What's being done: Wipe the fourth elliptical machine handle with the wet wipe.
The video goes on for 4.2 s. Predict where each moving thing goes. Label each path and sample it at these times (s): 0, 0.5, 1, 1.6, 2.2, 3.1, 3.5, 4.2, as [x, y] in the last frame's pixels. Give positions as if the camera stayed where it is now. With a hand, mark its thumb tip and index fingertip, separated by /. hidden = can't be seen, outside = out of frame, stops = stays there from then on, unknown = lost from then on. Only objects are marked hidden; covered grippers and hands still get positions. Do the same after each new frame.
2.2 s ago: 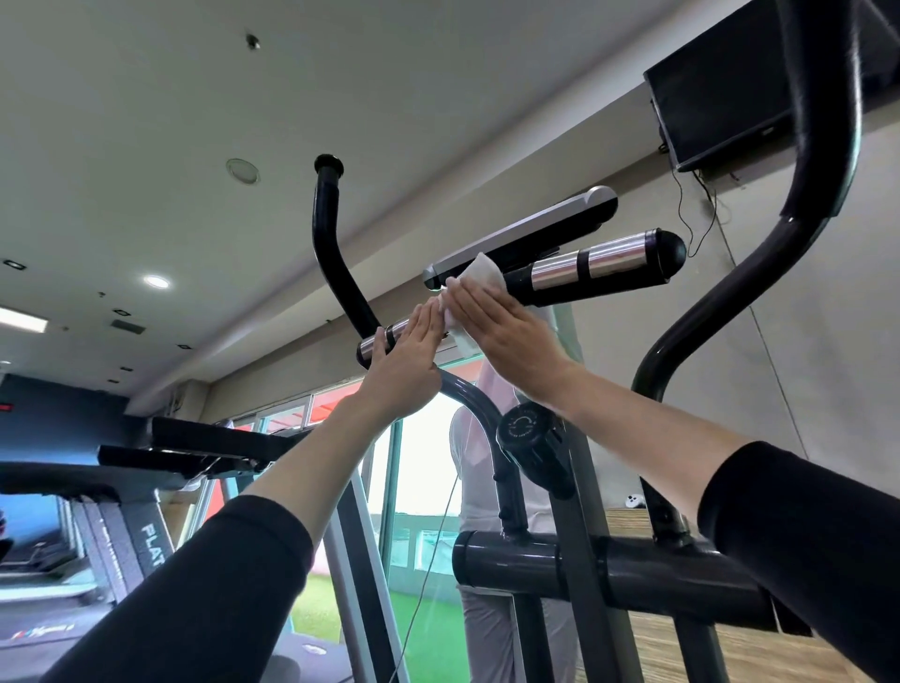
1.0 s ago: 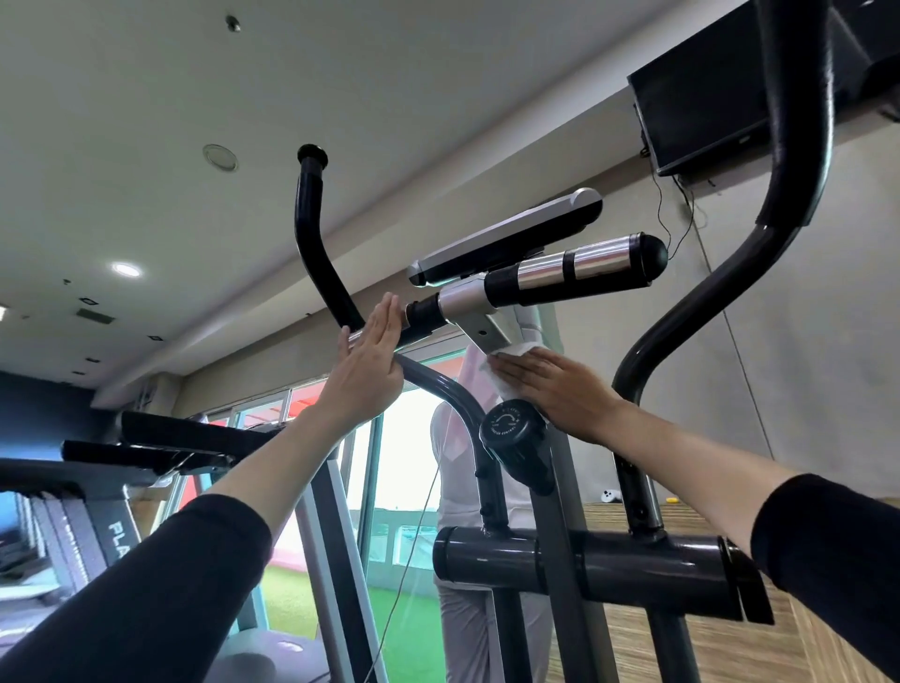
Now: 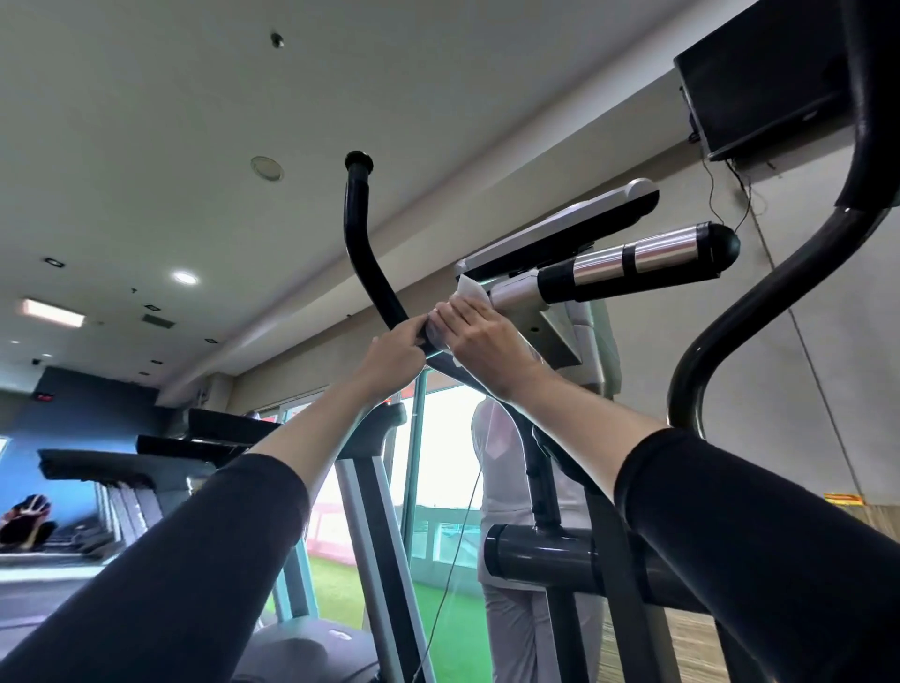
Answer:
white wet wipe: [464, 300] [460, 318] [441, 342] [446, 337] [446, 344] [449, 331] [434, 347] [426, 366]
left hand: [419, 342]/[445, 315] [413, 331]/[441, 320] [409, 329]/[436, 325] [401, 338]/[433, 330] [393, 343]/[415, 339] [437, 345]/[429, 341] [428, 329]/[428, 340] [424, 343]/[425, 340]
right hand: [441, 322]/[432, 310] [459, 344]/[433, 300] [457, 373]/[414, 324] [461, 358]/[433, 315] [466, 370]/[427, 325] [460, 350]/[434, 305] [446, 361]/[411, 317] [436, 367]/[397, 334]

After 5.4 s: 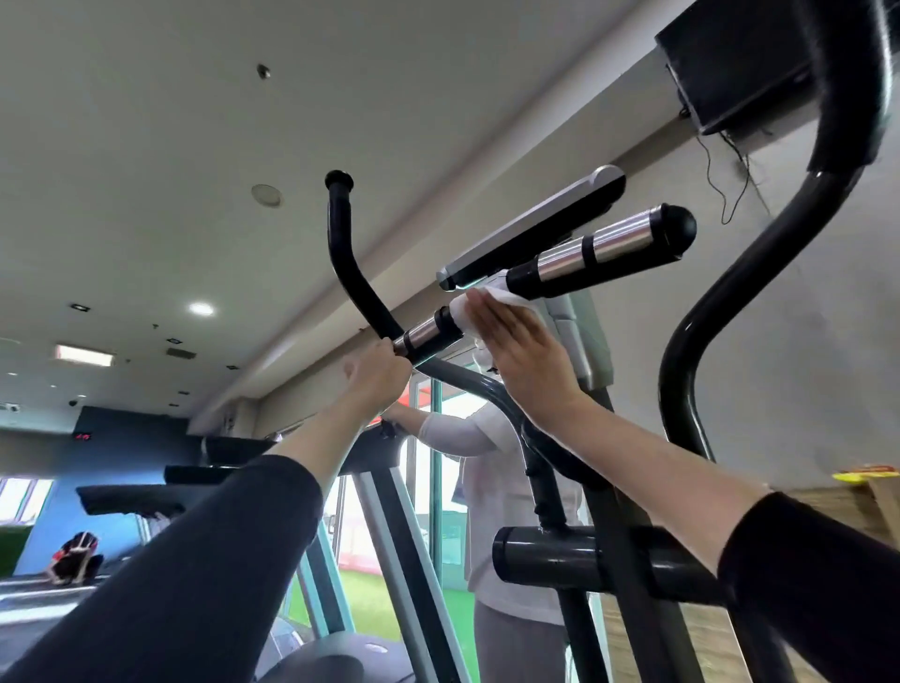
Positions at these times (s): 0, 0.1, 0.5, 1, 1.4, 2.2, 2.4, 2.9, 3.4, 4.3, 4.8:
white wet wipe: [478, 306] [493, 299] [517, 285] [590, 258] [603, 247] [650, 240] [663, 249] [677, 264] [646, 286] [575, 300] [551, 296]
left hand: [397, 358]/[401, 357] [400, 364]/[402, 348] [496, 331]/[479, 272] [516, 301]/[500, 254] [522, 301]/[502, 252] [604, 276]/[590, 236] [596, 279]/[592, 232] [621, 268]/[615, 209] [662, 275]/[643, 198] [687, 250]/[684, 219] [669, 246]/[675, 223]
right hand: [491, 334]/[464, 289] [519, 326]/[483, 281] [540, 311]/[500, 268] [607, 289]/[565, 243] [629, 272]/[573, 233] [693, 274]/[670, 200] [684, 280]/[697, 202] [667, 286]/[704, 243] [649, 301]/[676, 275] [578, 315]/[590, 290] [557, 310]/[568, 280]

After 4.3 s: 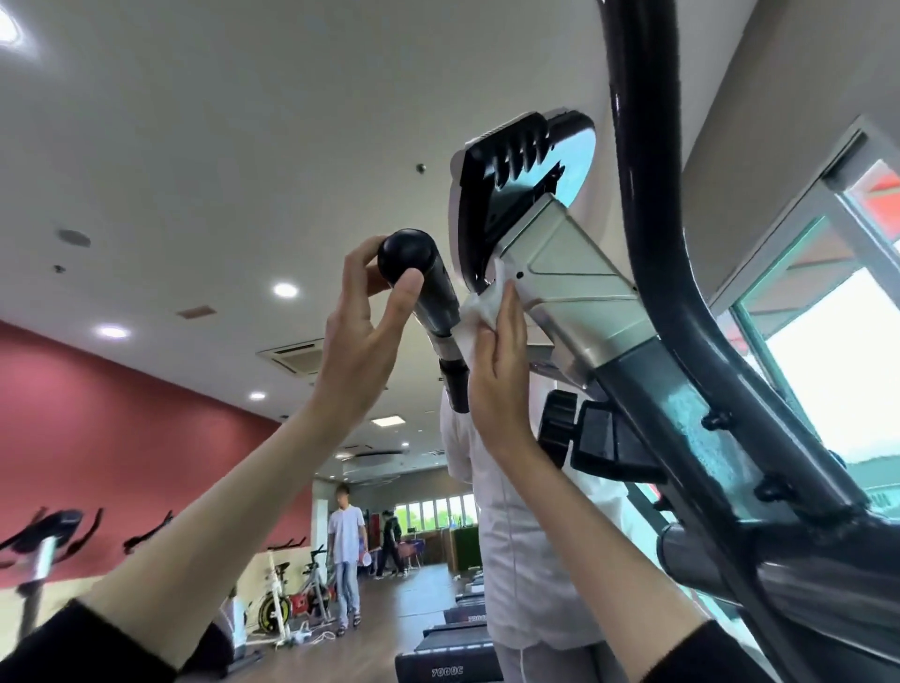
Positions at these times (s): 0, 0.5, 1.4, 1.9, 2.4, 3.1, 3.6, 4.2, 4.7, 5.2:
white wet wipe: [482, 310] [465, 317] [453, 317] [448, 313] [439, 314] [409, 274] [419, 243] [426, 268] [432, 290] [448, 315]
left hand: [417, 269]/[403, 242] [414, 270]/[406, 246] [414, 271]/[405, 237] [414, 270]/[406, 240] [424, 273]/[405, 236] [390, 254]/[400, 236] [365, 241]/[392, 230] [363, 257]/[390, 232] stops
right hand: [485, 325]/[509, 280] [473, 328]/[488, 283] [456, 314]/[445, 276] [449, 315]/[444, 287] [445, 309]/[446, 275] [417, 293]/[430, 248] [432, 244]/[405, 244] unknown

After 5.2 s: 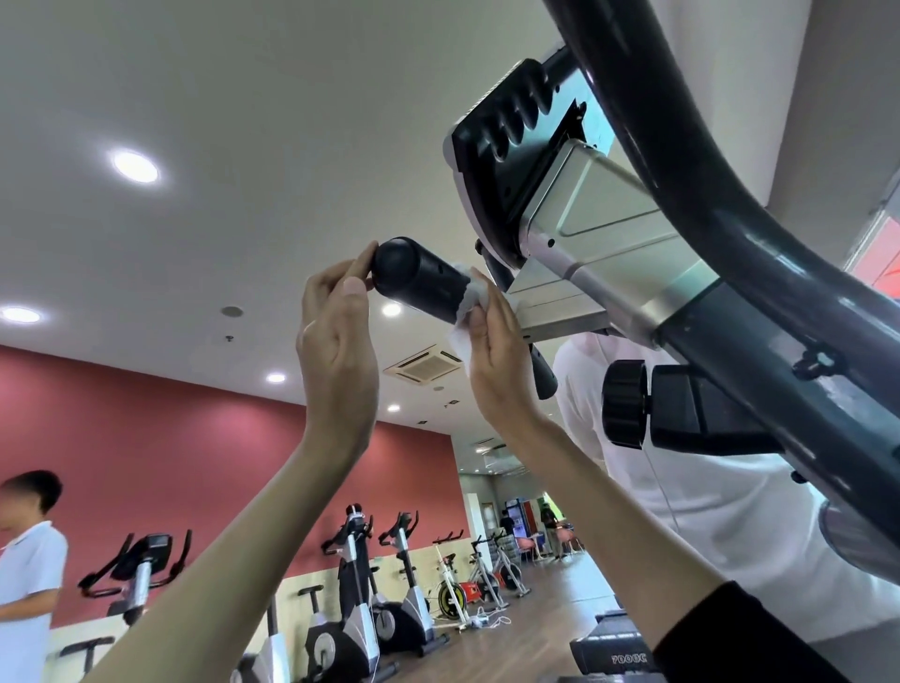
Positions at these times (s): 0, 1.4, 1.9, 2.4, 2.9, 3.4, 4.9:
white wet wipe: [470, 308] [494, 317] [534, 300] [540, 309] [548, 345] [531, 349] [545, 350]
left hand: [351, 284]/[375, 250] [485, 386]/[436, 313] [500, 395]/[489, 330] [507, 385]/[501, 320] [520, 363]/[516, 304] [517, 367]/[525, 305] [515, 376]/[525, 310]
right hand: [469, 290]/[465, 257] [512, 335]/[496, 282] [527, 330]/[541, 272] [524, 349]/[536, 290] [525, 368]/[521, 333] [526, 358]/[521, 341] [508, 356]/[516, 325]

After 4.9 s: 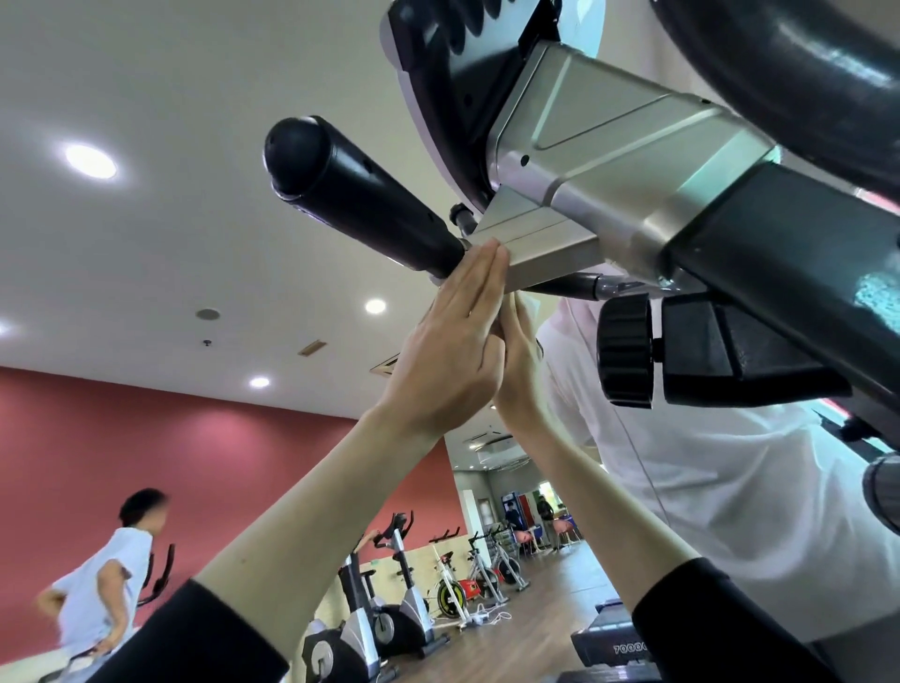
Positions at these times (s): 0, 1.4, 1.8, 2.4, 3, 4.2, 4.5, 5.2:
white wet wipe: [526, 307] hidden [516, 306] [524, 350] [522, 306] [516, 391] [481, 436] [400, 608]

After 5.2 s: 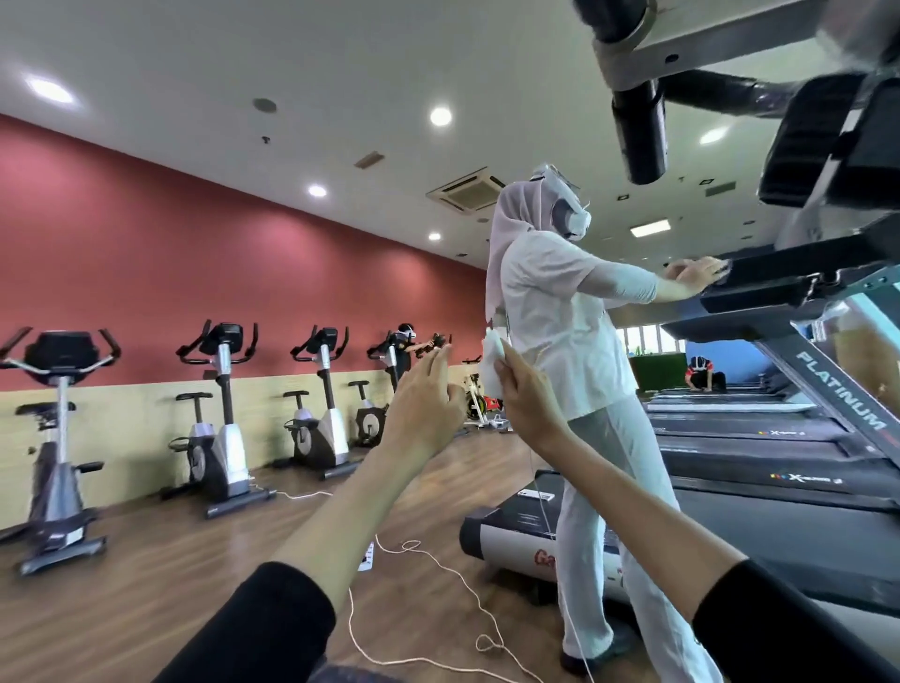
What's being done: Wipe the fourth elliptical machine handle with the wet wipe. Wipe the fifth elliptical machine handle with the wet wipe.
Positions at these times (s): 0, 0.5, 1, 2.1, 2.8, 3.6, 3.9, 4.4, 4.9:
white wet wipe: [494, 362] [459, 418] [442, 441] [372, 474] [355, 375] [351, 275] [362, 242] [387, 228] [405, 228]
left hand: [450, 382]/[445, 341] [419, 433]/[416, 394] [392, 465]/[389, 425] [326, 491]/[327, 458] [298, 397]/[299, 375] [305, 282]/[310, 271] [320, 242]/[327, 235] [346, 222]/[354, 221] [354, 207]/[361, 208]
right hand: [497, 357]/[491, 334] [464, 414]/[455, 390] [455, 443]/[441, 435] [381, 468]/[369, 462] [364, 374]/[355, 380] [364, 274]/[357, 280] [372, 238]/[364, 242] [398, 220]/[394, 229] [415, 218]/[412, 229]

